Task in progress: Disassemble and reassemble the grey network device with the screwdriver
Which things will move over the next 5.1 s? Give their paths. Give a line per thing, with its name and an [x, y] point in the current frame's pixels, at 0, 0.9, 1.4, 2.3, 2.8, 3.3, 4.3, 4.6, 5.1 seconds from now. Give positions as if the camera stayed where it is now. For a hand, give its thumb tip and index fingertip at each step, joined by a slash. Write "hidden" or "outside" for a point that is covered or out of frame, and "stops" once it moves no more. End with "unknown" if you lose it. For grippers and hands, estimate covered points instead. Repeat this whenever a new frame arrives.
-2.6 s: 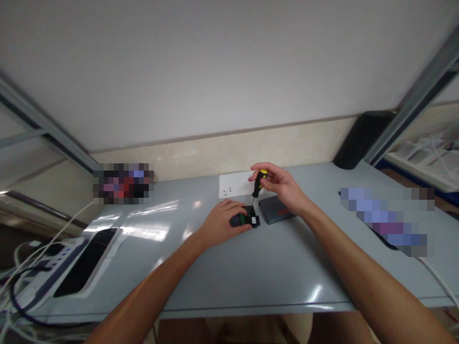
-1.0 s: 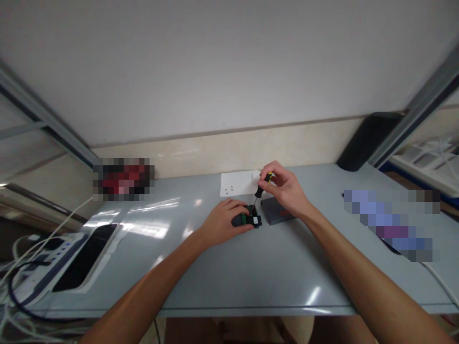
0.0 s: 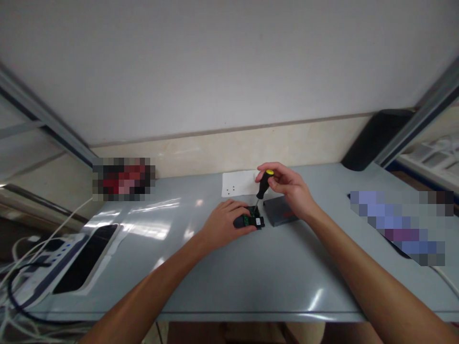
right hand: [263, 180]/[260, 176] [263, 178]/[259, 179] [261, 181]/[259, 180] [259, 186]/[263, 186] [261, 183]/[259, 179] [263, 180]/[262, 175] [260, 184]/[263, 180] [260, 182]/[263, 178] [256, 185]/[259, 183]

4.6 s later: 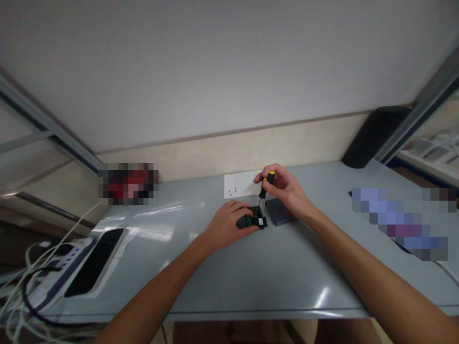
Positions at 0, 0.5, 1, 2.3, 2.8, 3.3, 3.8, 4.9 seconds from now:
right hand: [261, 182]/[264, 178] [257, 185]/[260, 183] [260, 181]/[262, 175] [258, 182]/[261, 172] [258, 181]/[261, 172] [263, 177]/[264, 176] [268, 174]/[264, 175] [261, 182]/[264, 179]

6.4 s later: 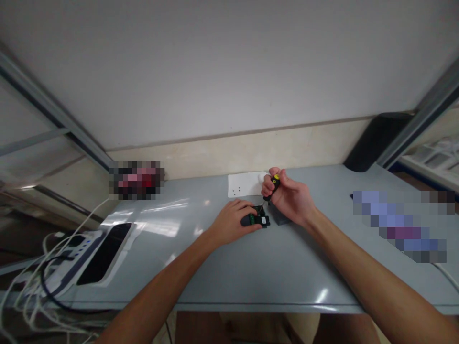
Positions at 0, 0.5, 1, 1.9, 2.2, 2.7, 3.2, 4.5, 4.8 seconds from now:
right hand: [278, 168]/[274, 177] [281, 164]/[274, 176] [281, 163]/[273, 176] [279, 165]/[271, 178] [276, 169]/[268, 178] [277, 167]/[267, 176] [275, 171]/[272, 177] [276, 167]/[266, 179] [275, 168]/[265, 181]

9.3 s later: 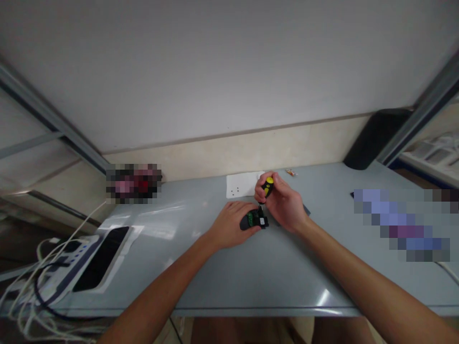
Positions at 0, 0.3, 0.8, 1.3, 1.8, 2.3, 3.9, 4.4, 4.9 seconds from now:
black and yellow screwdriver: [266, 190] [266, 190] [264, 192] [264, 192] [265, 192] [262, 189] [262, 205] [253, 201] [250, 198]
left hand: [262, 230]/[260, 210] [262, 230]/[260, 211] [261, 231]/[259, 210] [261, 231]/[259, 209] [260, 229]/[259, 210] [260, 229]/[259, 210] [262, 209]/[265, 212] [255, 205]/[259, 208] [255, 206]/[257, 205]
right hand: [273, 171]/[263, 185] [272, 172]/[263, 186] [268, 176]/[259, 191] [268, 177]/[259, 192] [268, 176]/[260, 190] [267, 174]/[258, 180] [292, 176]/[292, 176] unknown

